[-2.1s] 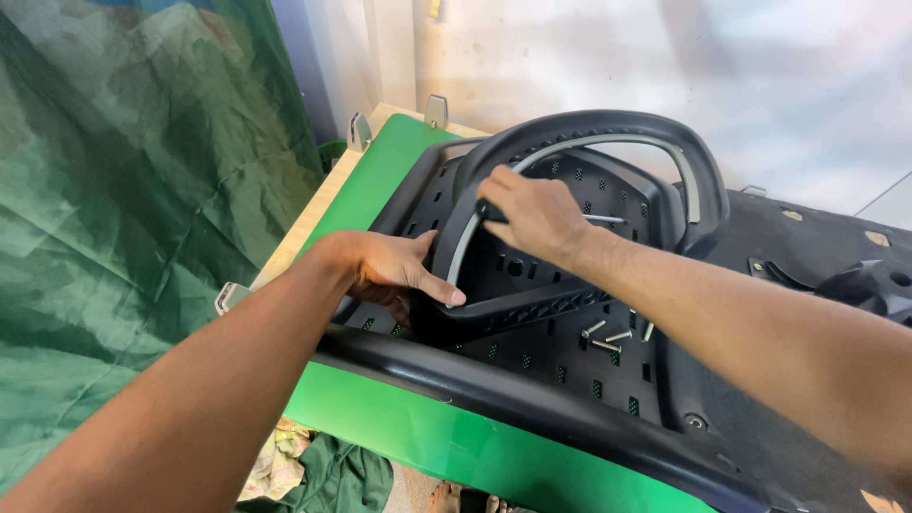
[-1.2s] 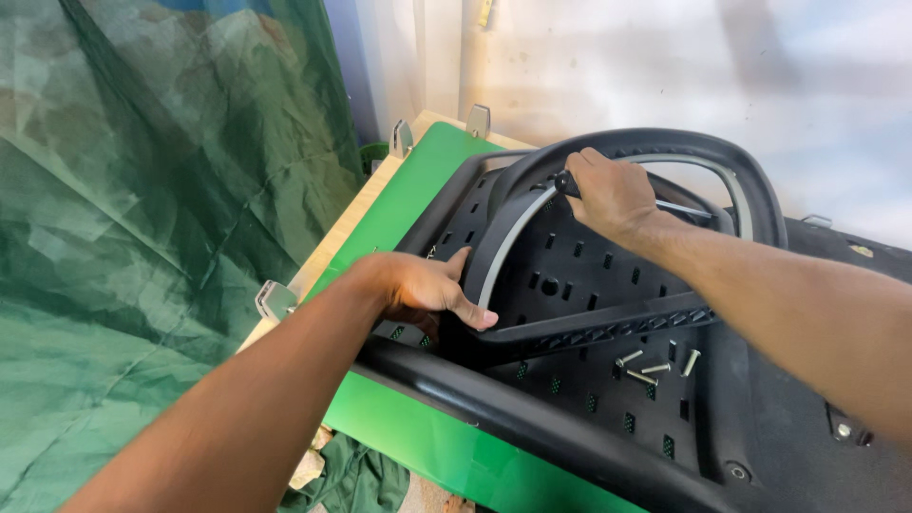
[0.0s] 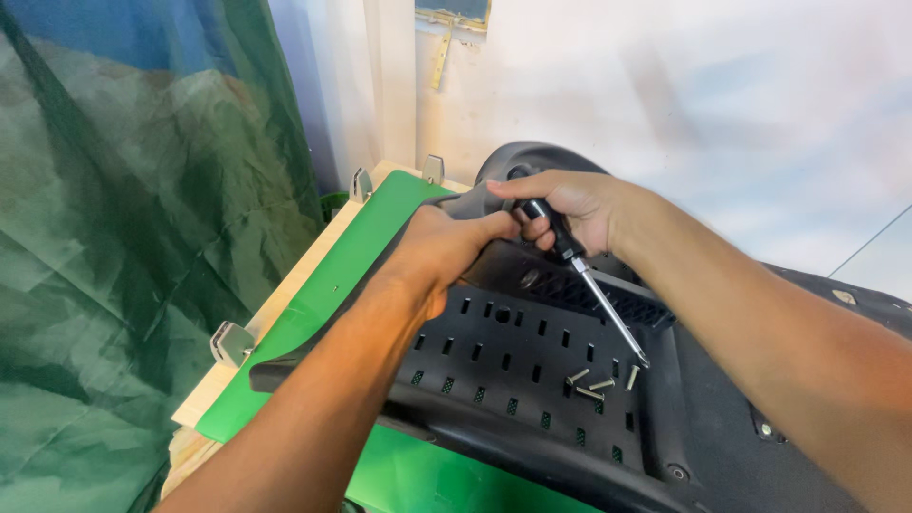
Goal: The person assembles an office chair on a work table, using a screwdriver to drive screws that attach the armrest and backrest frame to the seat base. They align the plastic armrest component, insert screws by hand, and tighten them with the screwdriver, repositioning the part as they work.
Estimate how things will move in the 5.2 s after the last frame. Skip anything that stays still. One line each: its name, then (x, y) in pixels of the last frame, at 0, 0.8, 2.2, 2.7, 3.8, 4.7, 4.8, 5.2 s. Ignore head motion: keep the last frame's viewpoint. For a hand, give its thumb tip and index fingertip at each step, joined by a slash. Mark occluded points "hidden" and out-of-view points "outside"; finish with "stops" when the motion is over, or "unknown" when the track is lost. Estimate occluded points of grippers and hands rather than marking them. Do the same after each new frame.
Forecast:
black plastic loop armrest: (556, 235) (622, 102) (631, 263) (617, 265) (597, 275) stops
black-handled screwdriver: (574, 256) (672, 239) (788, 394) (613, 304) (576, 318) (528, 268) stops
left hand: (515, 226)/(484, 226) (597, 230)/(570, 78) (555, 337)/(650, 323) (545, 346)/(626, 350) (502, 306)/(500, 333) stops
right hand: (490, 185)/(517, 204) (620, 117)/(614, 163) (718, 304)/(730, 324) (566, 334)/(571, 332) (523, 350)/(536, 338) (521, 236)/(525, 215) (518, 237)/(519, 217) (509, 237)/(523, 217)

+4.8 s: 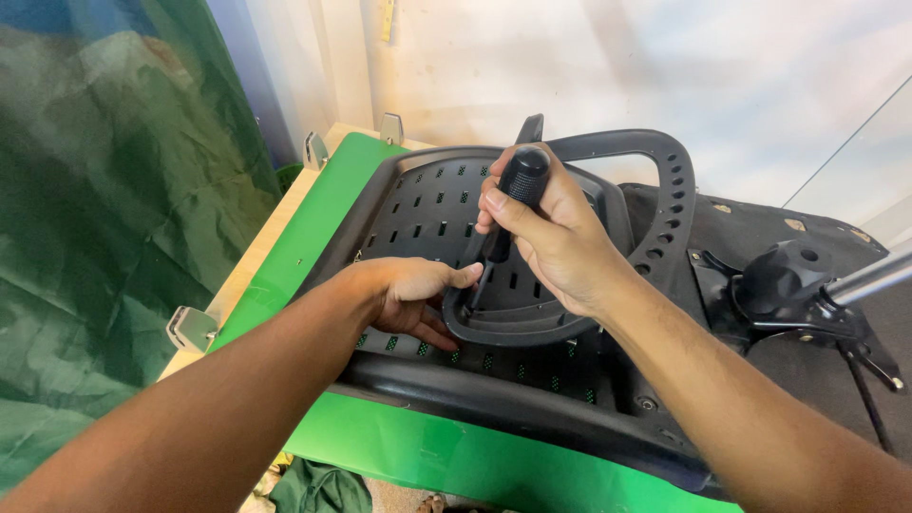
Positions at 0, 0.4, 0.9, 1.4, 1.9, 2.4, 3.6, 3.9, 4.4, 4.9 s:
black-handled screwdriver: (503, 228) (502, 230) (510, 229) (507, 232) (504, 234) (504, 244) (481, 240) (483, 245) (475, 244) (471, 247)
left hand: (480, 267)/(483, 302) (481, 268)/(481, 302) (479, 267)/(481, 301) (479, 268)/(479, 301) (478, 268)/(479, 304) (478, 273)/(477, 305) (468, 279)/(473, 308) (465, 281)/(473, 307) (467, 285)/(475, 311) (465, 285)/(469, 318)
right hand: (492, 196)/(493, 174) (482, 196)/(496, 174) (490, 187)/(511, 167) (489, 191)/(506, 173) (478, 200)/(498, 178) (526, 189)/(499, 170) (495, 201)/(461, 159) (459, 234)/(476, 185) (493, 220)/(474, 185) (460, 226)/(461, 187)

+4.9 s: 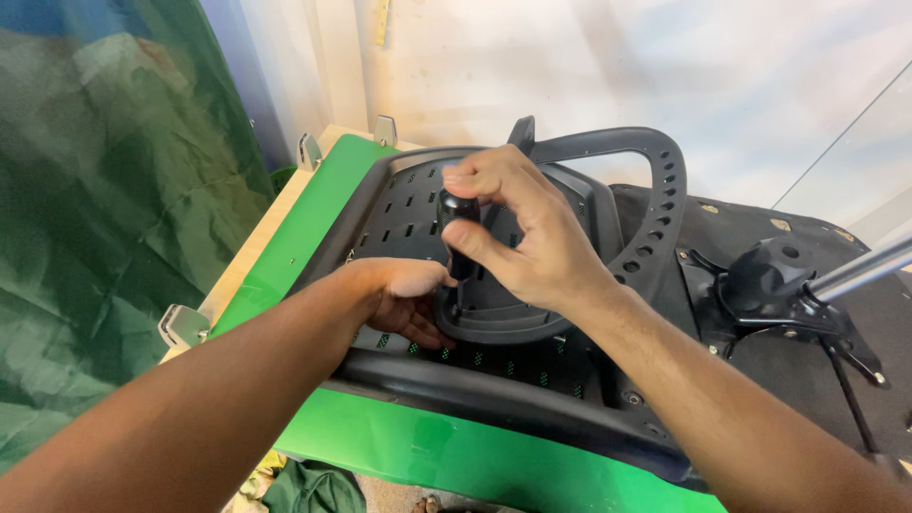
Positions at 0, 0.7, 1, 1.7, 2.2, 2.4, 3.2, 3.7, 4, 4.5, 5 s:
black-handled screwdriver: (460, 248) (456, 257) (463, 254) (475, 249) (472, 245) (471, 246) (457, 251) (468, 241) (480, 241) (471, 260) (476, 258)
left hand: (458, 287)/(462, 319) (456, 291)/(465, 319) (464, 288)/(471, 322) (456, 290)/(460, 321) (460, 287)/(464, 322) (459, 290)/(464, 322) (458, 287)/(466, 318) (458, 289)/(461, 324) (462, 285)/(457, 327) (473, 284)/(456, 335) (478, 276)/(453, 332)
right hand: (449, 228)/(450, 189) (467, 231)/(460, 212) (446, 240)/(465, 207) (464, 231)/(475, 192) (466, 231)/(472, 185) (474, 230)/(466, 195) (450, 236)/(458, 206) (478, 200)/(490, 188) (464, 214)/(491, 172) (479, 231)/(455, 209) (470, 234)/(450, 206)

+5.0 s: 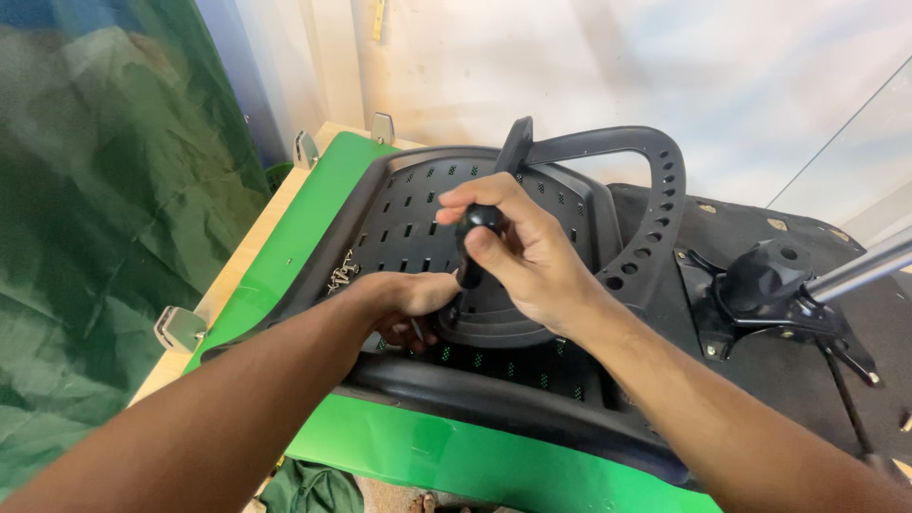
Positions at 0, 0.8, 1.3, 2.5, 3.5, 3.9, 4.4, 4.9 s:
left hand: (473, 274)/(448, 331) (442, 254)/(407, 291) (474, 293)/(461, 253) (468, 286)/(465, 261) (473, 298)/(462, 278) (482, 299)/(459, 272) (472, 300)/(461, 276) (475, 298)/(468, 279)
right hand: (466, 235)/(445, 206) (477, 249)/(464, 232) (455, 236)/(479, 217) (481, 220)/(451, 204) (484, 217)/(453, 224) (461, 247)/(451, 224) (473, 234)/(448, 226) (485, 230)/(456, 217)

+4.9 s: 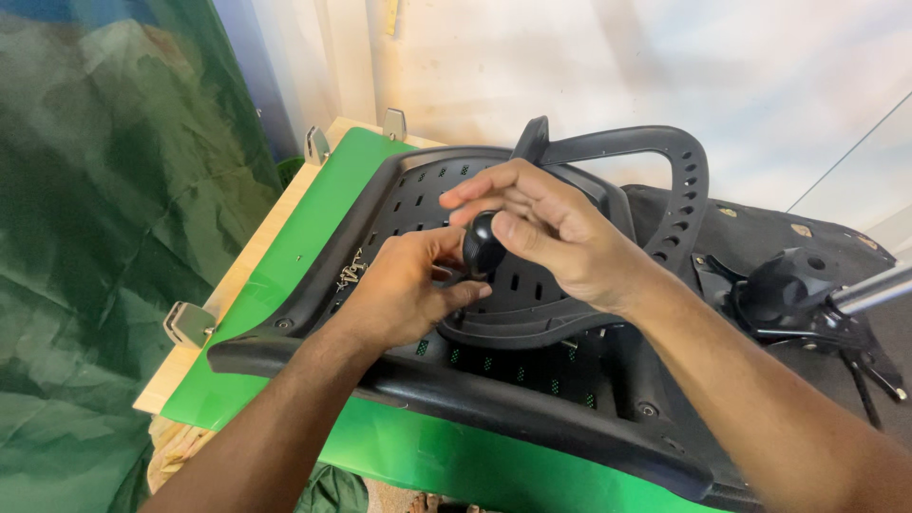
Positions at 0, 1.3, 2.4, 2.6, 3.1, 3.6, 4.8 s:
left hand: (484, 293)/(478, 274) (481, 294)/(458, 265) (482, 285)/(489, 259) (491, 295)/(480, 266) stops
right hand: (497, 225)/(469, 211) (460, 227)/(449, 229) (498, 227)/(467, 211) (490, 237)/(480, 215) (483, 226)/(465, 218) (473, 251)/(483, 216) (477, 258)/(487, 224)

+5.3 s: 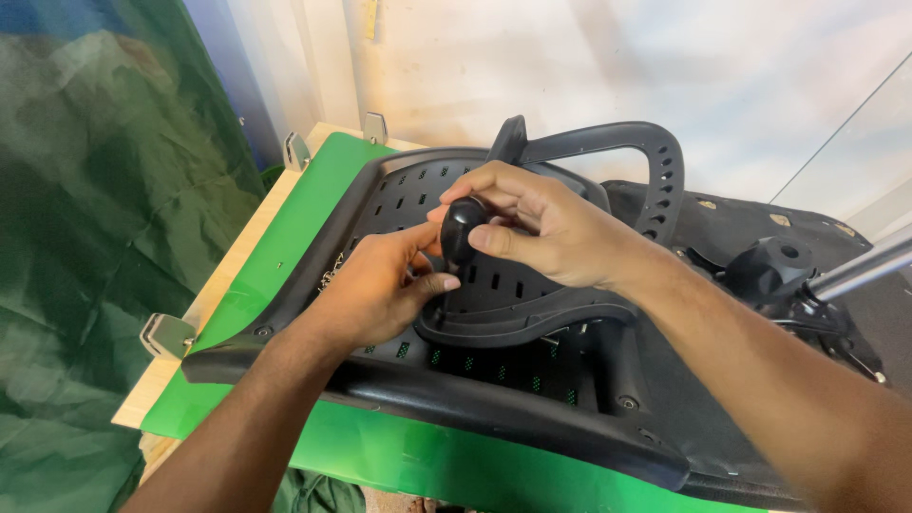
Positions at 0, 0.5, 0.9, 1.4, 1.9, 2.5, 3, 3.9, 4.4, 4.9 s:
black plastic loop armrest: (551, 232) (552, 233) (550, 236) (538, 235) (538, 240) (546, 247) (518, 242) (518, 240) (524, 244) (528, 244)
black-handled screwdriver: (456, 248) (463, 249) (586, 225) (561, 283) (531, 287) (557, 265) (528, 287) (548, 287) (563, 285) (561, 247)
left hand: (454, 283)/(450, 265) (465, 289)/(453, 263) (428, 308)/(401, 270) (402, 321)/(391, 278) (381, 301)/(378, 264) (374, 277)/(362, 270) (307, 254)/(313, 243) (323, 259)/(330, 256) (395, 225)/(389, 230) (427, 308)/(431, 298)
right hand: (471, 240)/(448, 204) (466, 237)/(473, 202) (563, 125)/(541, 135) (509, 311)/(512, 303) (475, 317)/(492, 311) (471, 317)/(481, 304) (449, 310)/(476, 299) (453, 309)/(478, 300) (467, 303)/(478, 288) (472, 248)/(482, 236)

